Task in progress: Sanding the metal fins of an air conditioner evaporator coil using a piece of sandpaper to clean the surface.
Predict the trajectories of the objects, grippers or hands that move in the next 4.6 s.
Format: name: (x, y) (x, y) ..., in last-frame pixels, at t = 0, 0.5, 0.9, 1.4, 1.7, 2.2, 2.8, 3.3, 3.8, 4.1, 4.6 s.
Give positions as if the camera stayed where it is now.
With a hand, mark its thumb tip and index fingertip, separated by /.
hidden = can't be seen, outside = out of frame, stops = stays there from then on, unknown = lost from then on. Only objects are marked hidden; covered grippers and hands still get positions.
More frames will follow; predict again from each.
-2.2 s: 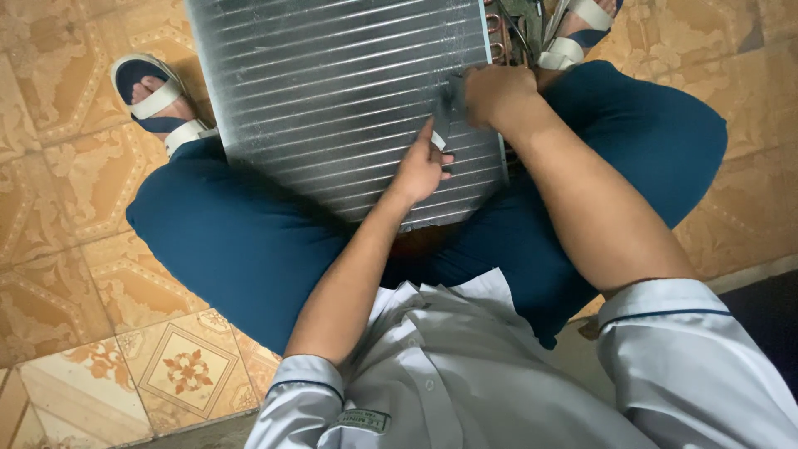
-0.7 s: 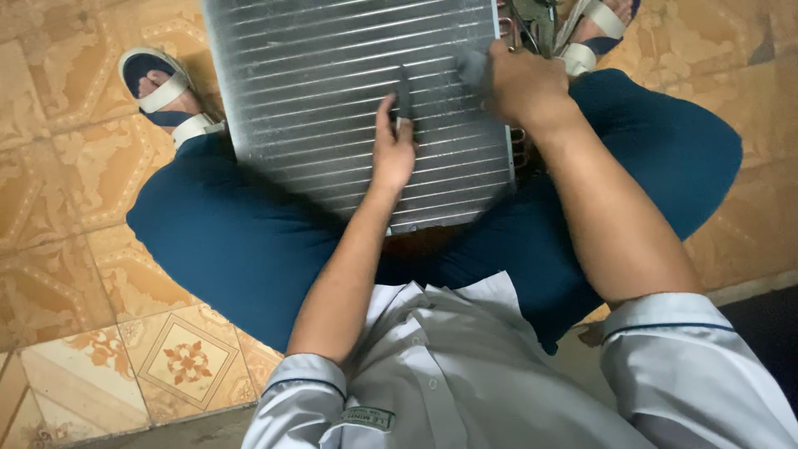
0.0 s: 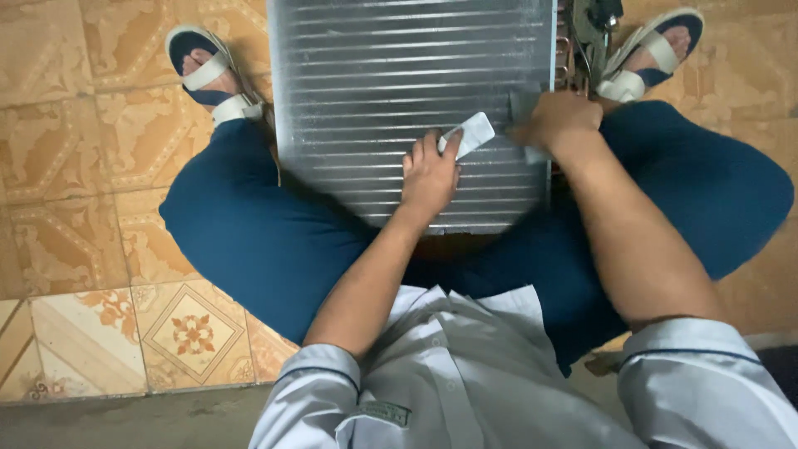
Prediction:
flat gray sanding strip with white band: (463, 138) (455, 145) (455, 145) (455, 145) (455, 145) (463, 150) (341, 161) (282, 140) (276, 124) (283, 125) (296, 126)
plain gray sanding strip: (527, 122) (525, 124) (513, 118) (517, 117) (518, 111) (485, 106) (362, 162) (380, 130) (360, 127) (348, 130) (353, 141)
left hand: (457, 170)/(460, 135) (382, 148)/(360, 117) (396, 147)/(373, 119) (399, 158)/(377, 128) (416, 158)/(401, 130) (445, 171)/(452, 157) (344, 143)/(342, 148) (285, 154)/(268, 127) (278, 152)/(270, 128) (290, 144)/(276, 121) (296, 148)/(295, 127)
right hand: (514, 136)/(551, 121) (511, 140)/(549, 132) (525, 142)/(545, 132) (521, 140)/(550, 139) (519, 141)/(542, 115) (486, 140)/(505, 104) (371, 204)/(317, 115) (390, 169)/(388, 131) (354, 129)/(341, 106) (339, 119)/(333, 110) (343, 129)/(343, 131)

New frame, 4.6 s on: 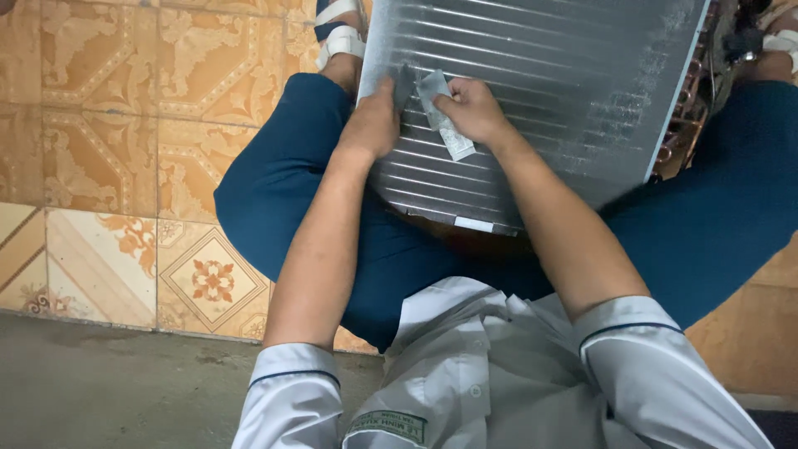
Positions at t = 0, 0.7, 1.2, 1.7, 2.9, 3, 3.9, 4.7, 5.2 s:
flat gray sanding strip with white band: (401, 87) (407, 90) (411, 95) (406, 94) (395, 92) (393, 94) (413, 104) stops
plain gray sanding strip: (445, 116) (448, 116) (460, 115) (465, 115) (482, 86) (481, 85) (451, 135) (449, 136) (464, 124)
left hand: (389, 112)/(391, 88) (389, 117)/(396, 88) (392, 123)/(400, 93) (387, 128)/(393, 90) (383, 119)/(386, 93) (382, 119)/(389, 95) (400, 125)/(404, 108) stops
right hand: (439, 102)/(437, 104) (442, 104)/(439, 104) (452, 101)/(448, 100) (456, 99)/(452, 98) (482, 53)/(478, 63) (479, 54)/(479, 62) (440, 120)/(439, 113) (434, 120)/(437, 118) (453, 107)/(451, 99)

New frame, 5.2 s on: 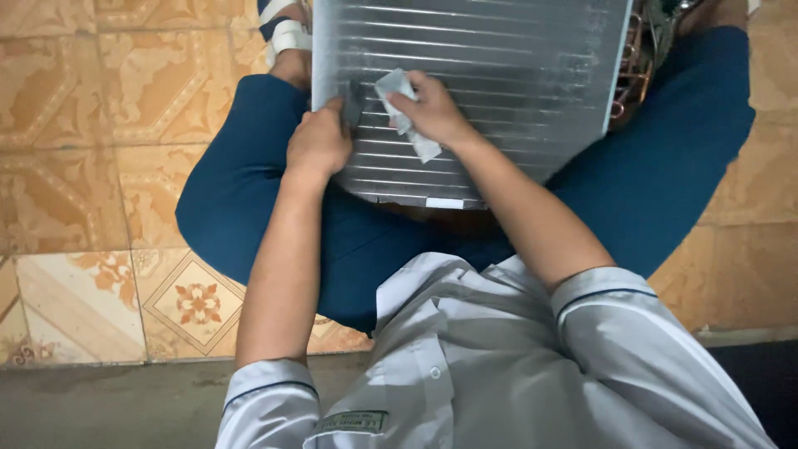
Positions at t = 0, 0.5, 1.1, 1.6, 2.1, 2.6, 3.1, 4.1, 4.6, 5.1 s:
flat gray sanding strip with white band: (353, 107) (388, 114) (409, 125) (408, 130) (398, 131) (416, 126) (482, 67) (461, 71) (458, 46) (461, 61)
plain gray sanding strip: (407, 115) (541, 83) (543, 114) (541, 108) (564, 76) (566, 67) (594, 56) (590, 62) (583, 54) (625, 48)
left hand: (338, 129)/(343, 108) (405, 143)/(385, 88) (426, 143)/(410, 110) (421, 157)/(411, 111) (412, 151)/(404, 113) (431, 153)/(413, 103) (467, 112)/(473, 69) (442, 71)/(437, 63) (448, 69)/(443, 37) (445, 54)/(454, 47)
right hand: (392, 99)/(390, 91) (546, 121)/(550, 50) (547, 141)/(555, 104) (543, 139)/(552, 95) (573, 113)/(582, 78) (574, 105)/(590, 58) (592, 73)/(619, 18) (570, 73)/(569, 32) (561, 66)/(554, 39) (592, 59)/(594, 21)

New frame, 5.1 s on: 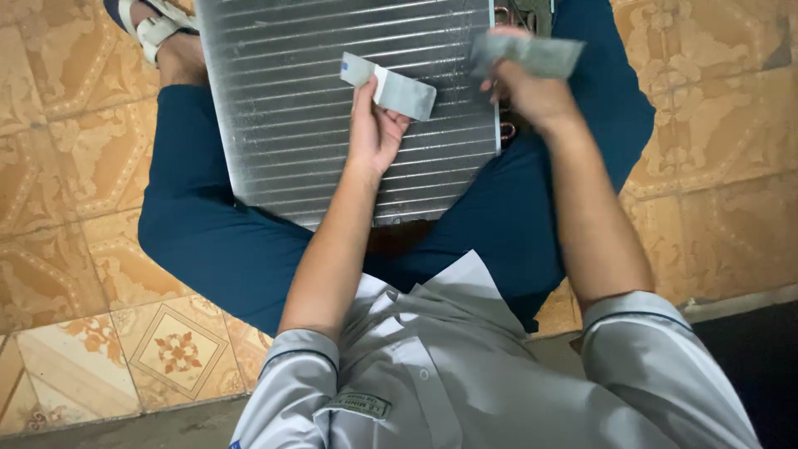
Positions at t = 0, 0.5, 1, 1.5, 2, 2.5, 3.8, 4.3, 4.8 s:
flat gray sanding strip with white band: (388, 87) (413, 101) (425, 109) (433, 115) (434, 114) (432, 116) (433, 126) (439, 116) (436, 118)
plain gray sanding strip: (527, 55) (507, 68) (498, 69) (499, 69) (498, 69) (492, 71) (497, 68) (491, 69) (485, 70)
left hand: (370, 84)/(380, 75) (426, 96)/(418, 94) (434, 99)/(441, 77) (446, 105)/(449, 85) (447, 109)/(446, 87) (445, 107)/(445, 83) (450, 123)/(445, 98) (449, 124)/(434, 84) (446, 115)/(433, 84)
right hand: (501, 68)/(495, 35) (487, 80)/(472, 56) (481, 81)/(466, 55) (481, 78)/(468, 55) (484, 84)/(467, 60) (480, 84)/(464, 60) (479, 82)/(467, 53) (470, 83)/(461, 53) (469, 87)/(461, 56)

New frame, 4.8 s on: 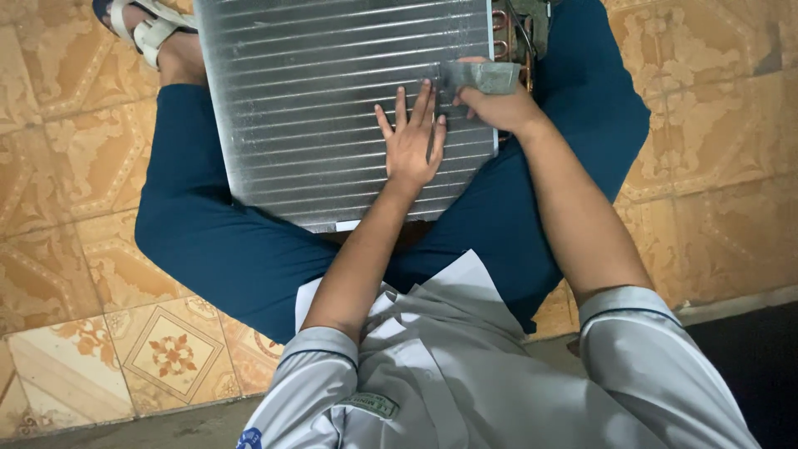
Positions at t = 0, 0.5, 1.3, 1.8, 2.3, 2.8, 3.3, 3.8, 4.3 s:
flat gray sanding strip with white band: (433, 125) (433, 121) (432, 122) (435, 121) (431, 118) (430, 119) (424, 114) (411, 110) (418, 121)
plain gray sanding strip: (481, 77) (477, 77) (478, 76) (478, 75) (478, 73) (475, 75) (484, 66) (493, 62) (499, 70)
left hand: (442, 122)/(430, 91) (444, 121)/(431, 90) (442, 119)/(433, 90) (446, 120)/(431, 92) (448, 119)/(431, 94) (449, 119)/(432, 94) (442, 115)/(430, 89) (424, 110)/(416, 94) (430, 124)/(413, 90)
right hand: (465, 94)/(457, 63) (464, 92)/(453, 61) (461, 91)/(452, 62) (462, 90)/(453, 62) (459, 87)/(452, 57) (460, 89)/(450, 59) (463, 82)/(452, 83) (470, 77)/(466, 45) (468, 78)/(468, 43)

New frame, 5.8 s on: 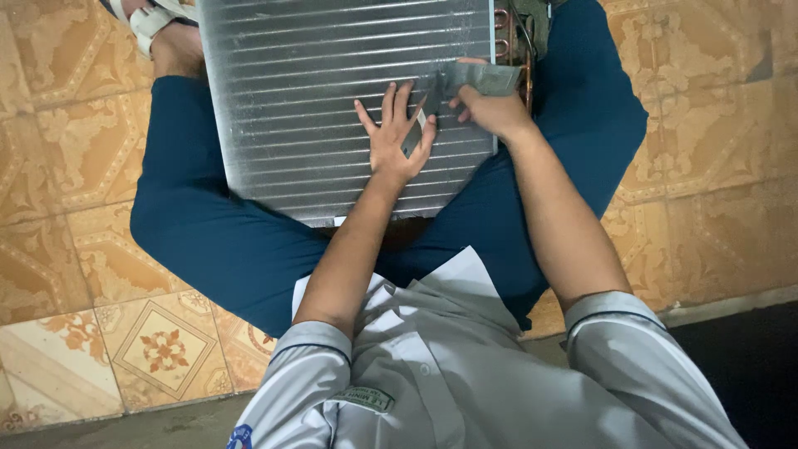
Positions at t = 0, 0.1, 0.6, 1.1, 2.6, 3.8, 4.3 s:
left hand: (430, 120)/(425, 98) (429, 119)/(426, 100) (428, 120)/(425, 98) (432, 123)/(428, 108) (436, 113)/(431, 105) (435, 114)/(406, 88) (436, 115)/(408, 84)
right hand: (464, 91)/(455, 62) (462, 91)/(455, 60) (463, 95)/(453, 70) (458, 94)/(458, 105) (473, 82)/(464, 90) (466, 88)/(458, 87) (467, 88)/(456, 75)

